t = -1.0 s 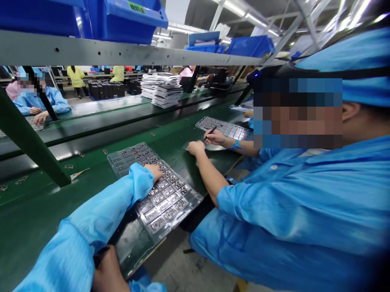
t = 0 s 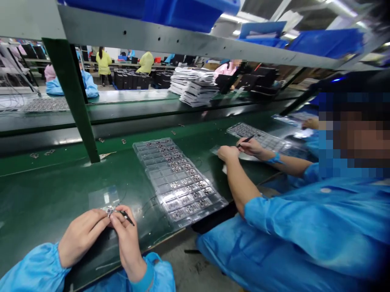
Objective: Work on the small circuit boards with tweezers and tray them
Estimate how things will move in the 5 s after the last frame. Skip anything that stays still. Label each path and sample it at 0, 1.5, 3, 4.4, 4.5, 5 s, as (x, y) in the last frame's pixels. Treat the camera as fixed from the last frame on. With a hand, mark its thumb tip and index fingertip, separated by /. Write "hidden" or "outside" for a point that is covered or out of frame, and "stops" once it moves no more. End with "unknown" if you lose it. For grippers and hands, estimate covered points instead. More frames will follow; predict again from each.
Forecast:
black tweezers: (125, 216) (118, 223) (124, 223) (126, 221) (129, 221) (123, 224)
small circuit board: (110, 212) (99, 235) (96, 244) (97, 241) stops
left hand: (103, 225)/(115, 220) (99, 221)/(100, 225) (98, 233)/(94, 239) (101, 231)/(97, 237) (101, 230)/(97, 236) (102, 228)/(100, 233)
right hand: (112, 214)/(117, 210) (100, 227)/(109, 221) (111, 223)/(113, 222) (115, 218)/(124, 223) (119, 217)/(126, 222) (114, 222)/(117, 225)

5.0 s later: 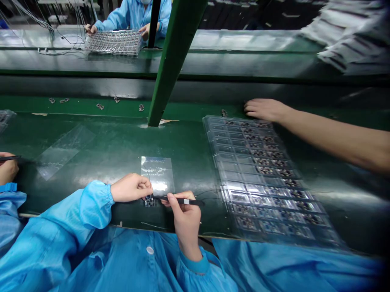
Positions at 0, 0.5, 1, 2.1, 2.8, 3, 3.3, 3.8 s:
black tweezers: (179, 200) (179, 200) (179, 200) (175, 201) (177, 202) (179, 202) (185, 199) (188, 200)
small circuit board: (149, 200) (149, 200) (149, 200) (152, 200) (152, 211) (156, 218) (159, 199) hidden
left hand: (153, 192)/(149, 195) (154, 192)/(149, 195) (154, 193)/(150, 195) (153, 196)/(155, 196) (153, 206)/(154, 201) (156, 216)/(158, 210) (159, 190)/(156, 187) (118, 90)/(109, 85)
right hand: (169, 194)/(171, 198) (168, 192)/(172, 198) (168, 192)/(172, 198) (157, 195)/(162, 191) (158, 204)/(161, 196) (159, 216)/(163, 202) (170, 209)/(172, 196) (175, 193)/(174, 188)

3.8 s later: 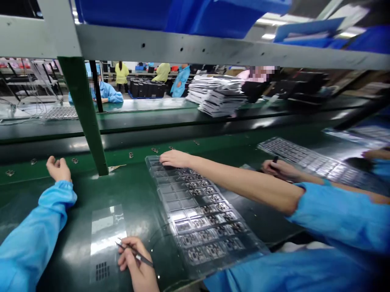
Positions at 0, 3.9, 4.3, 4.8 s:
black tweezers: (136, 255) (136, 255) (139, 251) (121, 250)
small circuit board: hidden (201, 191) (111, 238) (99, 251)
left hand: (65, 155)/(58, 152) (193, 192)/(195, 190) (112, 238)/(111, 236) (97, 246)/(100, 240)
right hand: (124, 249)/(122, 244) (123, 247)/(119, 244) (124, 247)/(127, 228) (101, 253)/(112, 237)

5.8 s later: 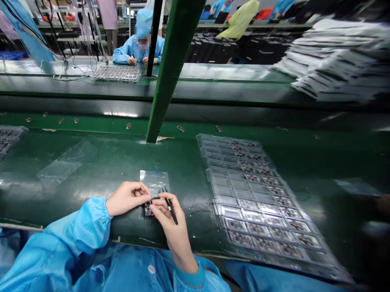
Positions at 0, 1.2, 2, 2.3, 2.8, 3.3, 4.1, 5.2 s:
black tweezers: (171, 208) (188, 219) (172, 212) (173, 211) (177, 214) (173, 213) (173, 213) (168, 214)
small circuit board: (147, 208) (141, 200) (144, 218) (144, 217) (146, 213) (146, 214) (147, 214) (147, 217)
left hand: (151, 197)/(149, 199) (144, 191)/(141, 195) (149, 211)/(145, 214) (149, 211)/(145, 215) (151, 205)/(147, 207) (150, 204)/(147, 208) (150, 207)/(147, 208) (150, 211)/(151, 210)
right hand: (152, 205)/(159, 197) (183, 211)/(172, 203) (161, 205)/(166, 212) (160, 204)/(166, 212) (167, 206)/(170, 212) (162, 205)/(167, 211) (162, 205)/(167, 211) (153, 210)/(157, 203)

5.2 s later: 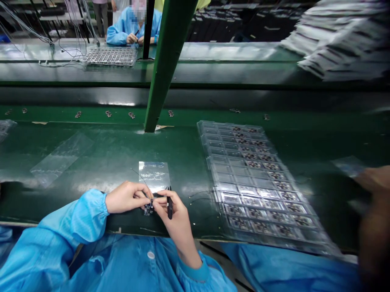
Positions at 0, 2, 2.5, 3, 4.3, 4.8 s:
black tweezers: (169, 204) (182, 201) hidden hidden (171, 203) (171, 205)
small circuit board: hidden hidden (273, 155) (289, 154) (149, 203) (149, 205)
left hand: (151, 202)/(152, 200) (250, 156)/(252, 160) (260, 155)/(268, 157) (311, 160)/(284, 151) (150, 194)/(151, 195) (152, 197)/(152, 195)
right hand: (154, 201)/(158, 194) (169, 194)/(162, 198) unknown

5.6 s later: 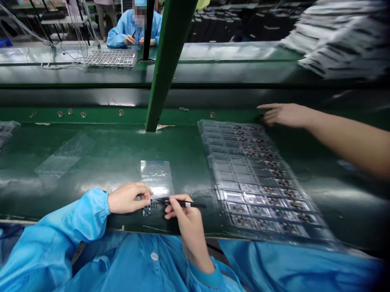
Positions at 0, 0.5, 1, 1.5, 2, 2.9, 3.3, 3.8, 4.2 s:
black tweezers: (180, 203) (172, 200) (174, 200) (181, 202) (180, 202) (175, 202) (174, 202) (174, 202) (177, 205)
right hand: (169, 196)/(169, 199) (161, 193)/(167, 201) (161, 194)/(167, 200) (169, 194)/(173, 200) (168, 194)/(173, 200) (163, 196)/(168, 201) (162, 196)/(168, 201) (163, 196)/(168, 201) (168, 197)/(171, 203)

